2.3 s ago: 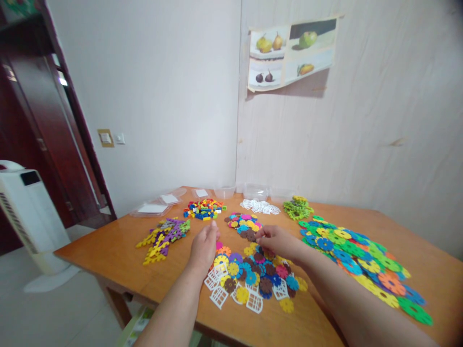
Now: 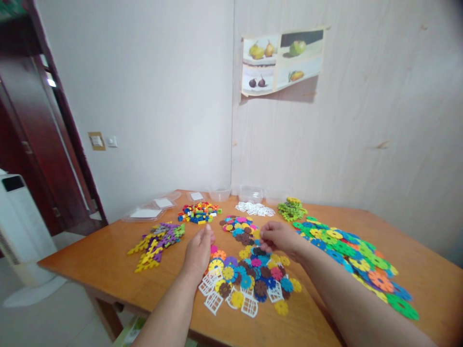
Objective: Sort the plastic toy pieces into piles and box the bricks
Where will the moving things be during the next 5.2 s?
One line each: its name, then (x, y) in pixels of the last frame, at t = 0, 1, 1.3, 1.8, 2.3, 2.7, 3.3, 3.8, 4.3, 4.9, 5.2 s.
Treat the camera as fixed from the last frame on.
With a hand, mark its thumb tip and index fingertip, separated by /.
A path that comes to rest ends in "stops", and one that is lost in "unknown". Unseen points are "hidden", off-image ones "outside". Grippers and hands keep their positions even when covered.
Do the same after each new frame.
light blue flower disc: hidden hidden hidden (256, 252) (258, 241) hidden hidden hidden hidden hidden hidden
left hand: (210, 226)/(215, 236) (210, 226)/(215, 234) (210, 226)/(215, 236) (210, 226)/(214, 234) (210, 226)/(214, 236) (210, 226)/(214, 234) (209, 225)/(214, 233) (209, 226)/(214, 234) (203, 209)/(209, 220) (219, 207)/(221, 215) (236, 217)/(236, 227)

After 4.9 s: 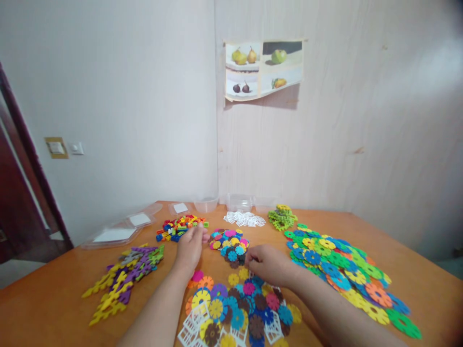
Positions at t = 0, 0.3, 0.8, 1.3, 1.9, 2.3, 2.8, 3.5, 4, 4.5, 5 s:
white window piece: (253, 271) (254, 272) (253, 273) (254, 273) (251, 271) (253, 272) (252, 273) (252, 272) (252, 247) (250, 221) hidden
left hand: (204, 223)/(207, 232) (224, 235)/(225, 246) (237, 270)/(244, 271) (244, 276)/(249, 274) (245, 274)/(249, 278) (244, 275)/(251, 275) (248, 275)/(251, 275) (246, 276)/(245, 280) (226, 240)/(226, 249) (218, 236)/(217, 246) (227, 259)/(227, 265)
right hand: (255, 267)/(252, 272) (261, 273)/(256, 268) (262, 278)/(258, 270) (260, 267)/(261, 272) (258, 273)/(260, 275) (258, 269)/(258, 269) (259, 272)/(260, 274) (258, 270)/(258, 270) (256, 245)/(254, 241) (253, 226)/(255, 222) (248, 275)/(249, 270)

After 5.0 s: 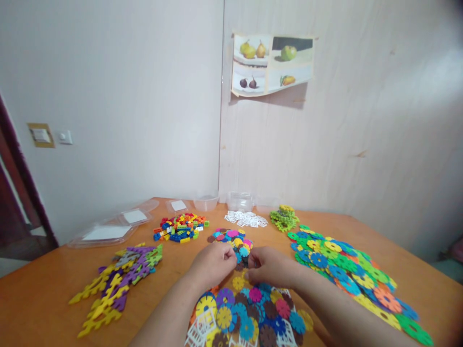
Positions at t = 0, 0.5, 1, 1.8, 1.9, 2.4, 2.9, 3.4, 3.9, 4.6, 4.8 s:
yellow flower disc: (247, 276) (244, 274) (238, 244) hidden hidden hidden hidden hidden hidden hidden hidden
yellow flower disc: (238, 283) (238, 283) (238, 283) (239, 282) (239, 281) (236, 246) (238, 244) (238, 244) hidden hidden hidden
left hand: (231, 261)/(230, 267) (235, 281)/(237, 279) (226, 271)/(231, 273) (232, 279)/(232, 285) (232, 278)/(232, 283) (221, 249)/(220, 254) stops
right hand: (253, 279)/(254, 273) (254, 284)/(252, 273) (247, 248)/(247, 240) (243, 289)/(243, 279) (243, 288)/(242, 279) (248, 247)/(247, 241) (268, 268)/(270, 264) (268, 269)/(266, 260) (250, 246)/(251, 238) (286, 289)/(284, 277) (284, 289)/(284, 278)

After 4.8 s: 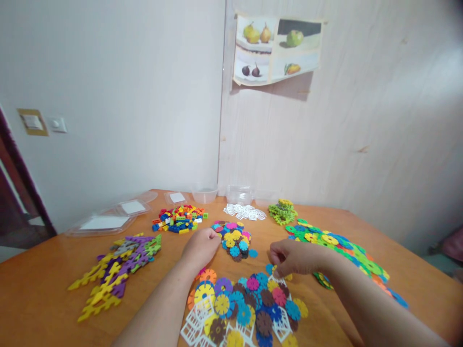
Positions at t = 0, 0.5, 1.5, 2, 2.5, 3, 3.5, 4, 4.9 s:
light blue flower disc: (271, 270) (271, 270) (267, 263) (247, 246) hidden hidden hidden hidden hidden
yellow flower disc: hidden (287, 274) (287, 274) (287, 274) (287, 274) (286, 273) (271, 253) hidden hidden
pink flower disc: (279, 296) (279, 296) (279, 296) (279, 296) (279, 296) (279, 296) (279, 296) (279, 296) (270, 277)
left hand: (217, 240)/(216, 246) (218, 240)/(216, 246) (217, 236)/(215, 244) (212, 232)/(214, 238) stops
right hand: (281, 278)/(281, 268) (253, 240)/(256, 235) (272, 274)/(271, 263) (254, 247)/(255, 244) (285, 263)/(279, 257) (299, 279)/(290, 270) (275, 255)/(274, 251) (253, 243)/(253, 238) (271, 279)/(275, 274)

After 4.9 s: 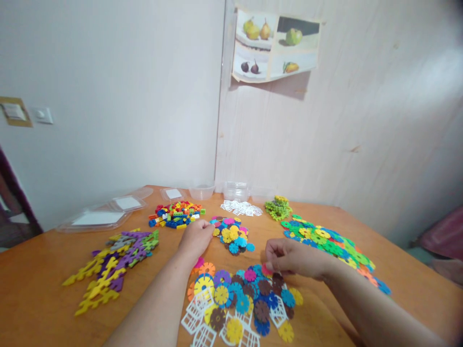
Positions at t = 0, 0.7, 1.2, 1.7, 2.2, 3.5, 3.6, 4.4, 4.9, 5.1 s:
pink flower disc: (267, 269) (241, 250) (241, 250) hidden hidden hidden hidden hidden hidden hidden
brown flower disc: hidden (264, 287) (259, 258) (239, 258) stops
magenta flower disc: (250, 275) (250, 275) (250, 275) (249, 275) (249, 262) (241, 254) stops
brown flower disc: hidden hidden hidden hidden hidden hidden hidden (251, 289) (248, 257) (239, 250)
right hand: (268, 271)/(272, 266) (270, 296)/(267, 277) (260, 270)/(264, 267) (253, 276)/(254, 271) (253, 262)/(256, 266) (258, 261)/(260, 258) (261, 278)/(263, 272) (258, 286)/(259, 281) (254, 256)/(255, 256) (253, 261)/(254, 256)

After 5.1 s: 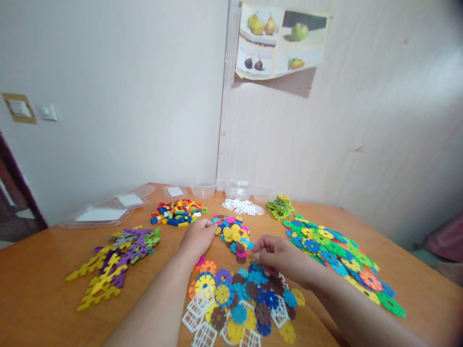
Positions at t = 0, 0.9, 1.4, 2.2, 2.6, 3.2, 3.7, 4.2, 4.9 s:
dark blue flower disc: hidden (254, 273) (254, 273) hidden hidden (254, 270) (247, 246) (241, 234) hidden
light blue flower disc: hidden hidden hidden hidden hidden hidden hidden (257, 265) (241, 240)
right hand: (255, 260)/(255, 255) (262, 267)/(264, 264) (261, 271)/(265, 266) (245, 258)/(236, 253) (244, 264)/(232, 253) (258, 278)/(256, 268) (253, 249)/(256, 248) (262, 267)/(263, 262) (255, 245)/(258, 237)

